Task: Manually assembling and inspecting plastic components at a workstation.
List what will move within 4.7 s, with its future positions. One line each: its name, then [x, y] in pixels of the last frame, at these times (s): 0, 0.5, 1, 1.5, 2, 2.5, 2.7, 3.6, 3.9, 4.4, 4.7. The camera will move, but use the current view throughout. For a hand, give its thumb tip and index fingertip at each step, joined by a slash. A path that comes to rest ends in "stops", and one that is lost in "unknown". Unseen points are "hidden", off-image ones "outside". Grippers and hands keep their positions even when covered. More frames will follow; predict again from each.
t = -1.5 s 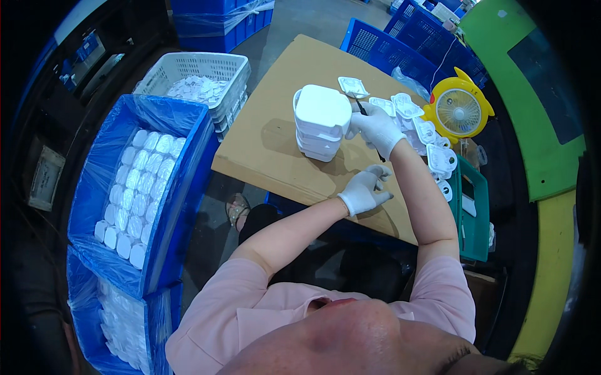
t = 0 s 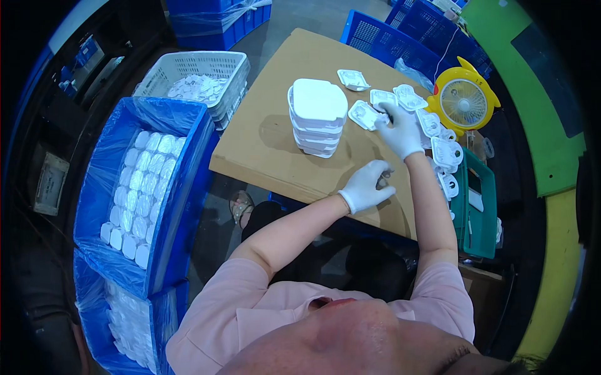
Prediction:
white plastic part with ring tab: [364, 115] [384, 141] [372, 171] [373, 170] [370, 169] [377, 174] [379, 174] [375, 170] [373, 168] [371, 170] [376, 170]
black trimming knife: [390, 118] [407, 155] [400, 189] [374, 175] [374, 174] [375, 179] [374, 180] [372, 178] [375, 174] [387, 180] [396, 184]
left hand: [391, 192]/[391, 171] [385, 179]/[380, 140] [379, 192]/[369, 150] [379, 191]/[371, 151] [379, 190]/[369, 152] [385, 209]/[373, 154] [388, 214]/[373, 154] [382, 207]/[369, 150] [381, 200]/[367, 147] [384, 186]/[362, 142] [376, 174]/[361, 137]
right hand: [376, 124]/[379, 106] [385, 151]/[390, 154] [405, 167]/[391, 164] [380, 182]/[374, 166] [379, 181]/[373, 165] [380, 187]/[374, 172] [379, 188]/[372, 174] [378, 185]/[364, 171] [381, 182]/[366, 169] [376, 176]/[379, 172] [385, 175]/[377, 175]

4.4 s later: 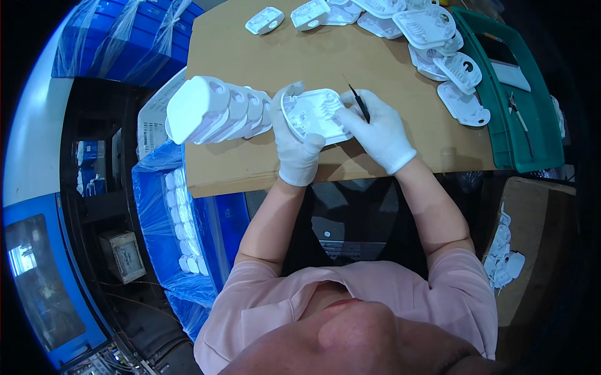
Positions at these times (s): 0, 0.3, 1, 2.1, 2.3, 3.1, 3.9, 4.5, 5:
white plastic part with ring tab: [317, 115] [320, 112] [171, 110] [182, 108] stops
white plastic part with ring tab: [310, 14] [310, 14] [310, 14] [310, 14] [310, 14] [341, 91] [324, 97] [328, 100] [331, 100]
black trimming knife: [362, 106] [370, 108] [210, 68] [279, 1] outside [360, 89] [328, 110] [329, 113] [331, 114]
left hand: [322, 138]/[292, 87] [299, 131]/[291, 80] [372, 118]/[354, 86] [368, 112]/[355, 89] [369, 112]/[356, 89] [367, 116]/[311, 70] [337, 121]/[302, 80] [338, 125]/[306, 83] [340, 127]/[308, 84]
right hand: [340, 112]/[349, 101] [345, 106]/[341, 109] [204, 70]/[214, 65] [269, 20]/[277, 18] outside [332, 96]/[342, 96] [343, 118]/[330, 103] [338, 121]/[328, 107] [340, 122]/[329, 108]

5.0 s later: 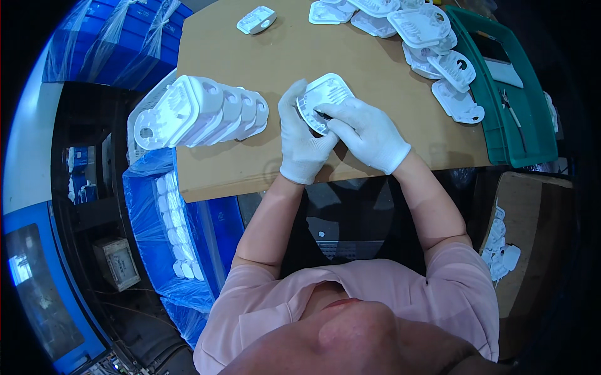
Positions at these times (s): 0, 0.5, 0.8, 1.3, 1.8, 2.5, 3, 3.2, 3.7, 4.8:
white plastic part with ring tab: [324, 101] [324, 103] [324, 103] [325, 103] [328, 102] [334, 88] [205, 77] [179, 83] [185, 80] [194, 80]
black trimming knife: [325, 115] [325, 117] [326, 116] [329, 108] [384, 65] [407, 97] stops
left hand: [334, 128]/[301, 85] [334, 130]/[304, 85] [334, 130]/[302, 86] [340, 126]/[304, 87] [344, 124]/[300, 87] [349, 125]/[298, 85] [361, 107]/[336, 75] [367, 109]/[346, 77] [370, 103]/[347, 70] [366, 109]/[347, 92]
right hand: [335, 123]/[323, 109] [334, 124]/[323, 111] [334, 124]/[323, 111] [336, 117]/[328, 103] [374, 86]/[388, 61] [359, 97]/[355, 88] [276, 49]/[243, 55] [223, 50]/[204, 61] [222, 50]/[217, 59] [166, 84]/[178, 64]

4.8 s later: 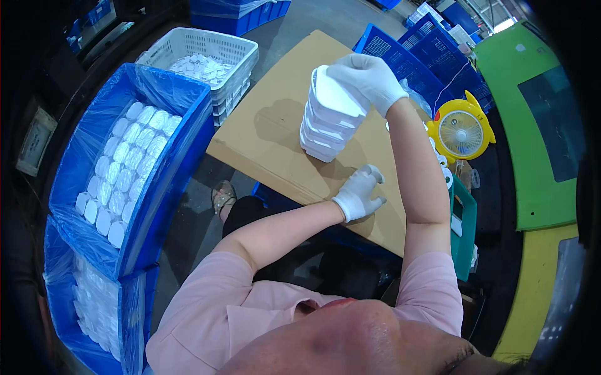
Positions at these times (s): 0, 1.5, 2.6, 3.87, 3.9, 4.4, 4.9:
white plastic part with ring tab: [338, 92] [338, 88] [338, 88] [338, 88] [338, 88] [341, 88] [267, 86]
stack of white plastic parts: [331, 118] [331, 118] [331, 118] [331, 118] [331, 118] [329, 114] [268, 125]
left hand: [382, 198]/[379, 182] [389, 198]/[386, 186] [247, 216]/[243, 214] [267, 74]/[269, 97] [266, 75]/[269, 98] [310, 84]/[314, 104] [247, 82]/[271, 100]
right hand: [329, 72]/[334, 68] [406, 140]/[400, 135] [380, 173]/[385, 178] [365, 92]/[346, 105] [360, 92]/[340, 106] [344, 99]/[316, 107] [296, 84]/[262, 104]

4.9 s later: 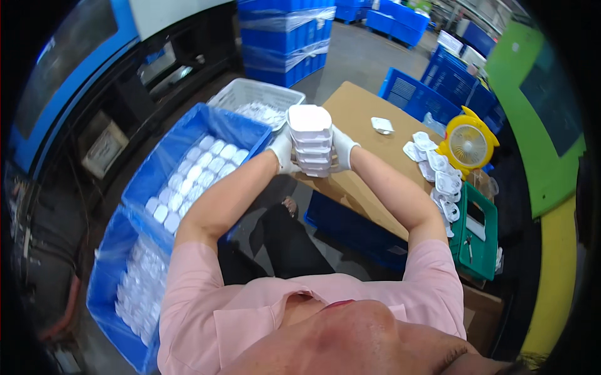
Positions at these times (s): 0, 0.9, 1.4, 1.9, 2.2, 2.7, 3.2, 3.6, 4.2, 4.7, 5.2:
white plastic part with ring tab: [309, 118] [172, 198] [194, 211] [193, 221] [200, 222] [184, 209] [193, 213] [189, 213] [177, 198] [181, 203] [180, 208]
stack of white plastic parts: [312, 141] [181, 202] [201, 216] [199, 225] [206, 226] [188, 212] [196, 215] [193, 215] [180, 200] [183, 205] [181, 209]
left hand: [299, 121]/[315, 133] [169, 205]/[181, 201] [195, 221]/[202, 217] [202, 228]/[206, 219] [206, 234]/[212, 228] [189, 216]/[193, 210] [187, 215]/[193, 211] [179, 216]/[189, 212] [166, 199]/[174, 196] [173, 202]/[179, 198] [171, 206]/[181, 205]
right hand: [328, 120]/[309, 135] [185, 187]/[189, 195] [206, 206]/[209, 214] [206, 215]/[208, 220] [209, 216]/[212, 219] [192, 203]/[196, 207] [196, 206]/[200, 212] [193, 203]/[199, 210] [181, 187]/[186, 194] [185, 193]/[193, 198] [179, 200]/[188, 204]

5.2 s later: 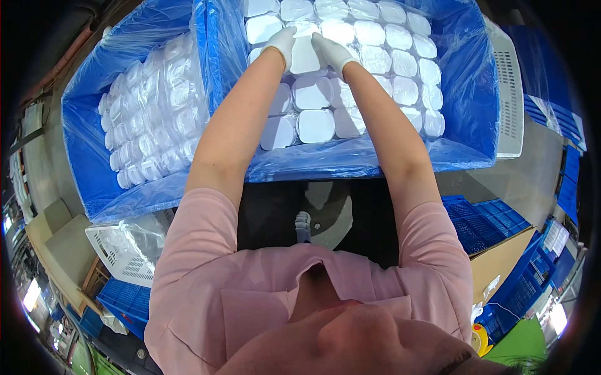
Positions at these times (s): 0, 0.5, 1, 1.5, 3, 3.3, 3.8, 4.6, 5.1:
white plastic part with ring tab: [305, 54] [313, 43] [311, 22] [305, 27] [290, 28] stops
stack of white plastic parts: [305, 55] [313, 44] [311, 24] [305, 28] [290, 28] stops
left hand: [291, 27]/[305, 36] [309, 24]/[310, 30] [304, 10]/[313, 14] [296, 17]/[296, 17] outside outside outside outside outside
right hand: [311, 35]/[315, 44] [318, 27]/[327, 28] [317, 8]/[327, 10] [312, 17]/[325, 19] [311, 4]/[320, 4] [312, 32]/[335, 23] [284, 39]/[323, 12] [329, 71]/[314, 44] [333, 69]/[324, 46]

